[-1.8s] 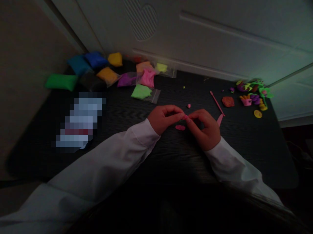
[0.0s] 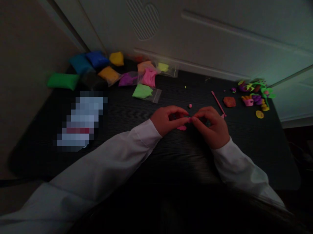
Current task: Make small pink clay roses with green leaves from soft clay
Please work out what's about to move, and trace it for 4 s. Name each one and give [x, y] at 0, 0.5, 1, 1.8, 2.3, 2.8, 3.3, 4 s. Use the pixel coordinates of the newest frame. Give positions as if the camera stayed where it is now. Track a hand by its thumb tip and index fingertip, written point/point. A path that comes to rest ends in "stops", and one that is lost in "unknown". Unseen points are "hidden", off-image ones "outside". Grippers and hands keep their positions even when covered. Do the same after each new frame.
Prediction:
flat pink clay petal: [191, 120] [187, 129] stops
left hand: [189, 120]/[188, 116] [184, 112]/[185, 111] [184, 113]/[185, 113] [182, 115]/[185, 116] [185, 129]/[186, 129] [184, 131]/[186, 130] [180, 122]/[184, 123] [179, 120]/[183, 122]
right hand: [194, 121]/[193, 121] [190, 127]/[190, 127] [189, 127]/[189, 127] [189, 127]/[189, 125] [202, 117]/[201, 118] [203, 118]/[201, 116] [199, 121]/[197, 119] [197, 126]/[194, 117]

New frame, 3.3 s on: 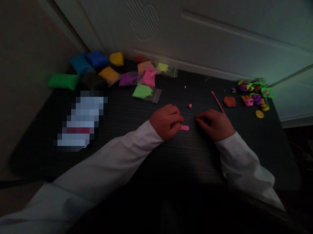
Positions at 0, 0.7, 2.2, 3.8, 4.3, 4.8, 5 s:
right hand: [199, 120]/[197, 119] [197, 126]/[194, 116] [197, 122]/[193, 116] [215, 129]/[215, 122] [212, 132]/[211, 124] [209, 130]/[209, 124] unknown

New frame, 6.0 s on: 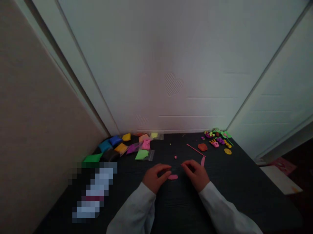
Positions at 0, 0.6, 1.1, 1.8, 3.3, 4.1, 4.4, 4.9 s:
small pink clay piece: [184, 164] [176, 153] [175, 149] [173, 152] [177, 164] stops
left hand: [170, 168]/[171, 164] [175, 157]/[177, 154] [172, 152]/[172, 152] [173, 153]/[175, 153] [173, 164]/[178, 162] stops
right hand: [184, 162]/[183, 163] [177, 154]/[175, 155] [177, 150]/[175, 147] [175, 153]/[174, 151] [183, 169]/[176, 164] stops

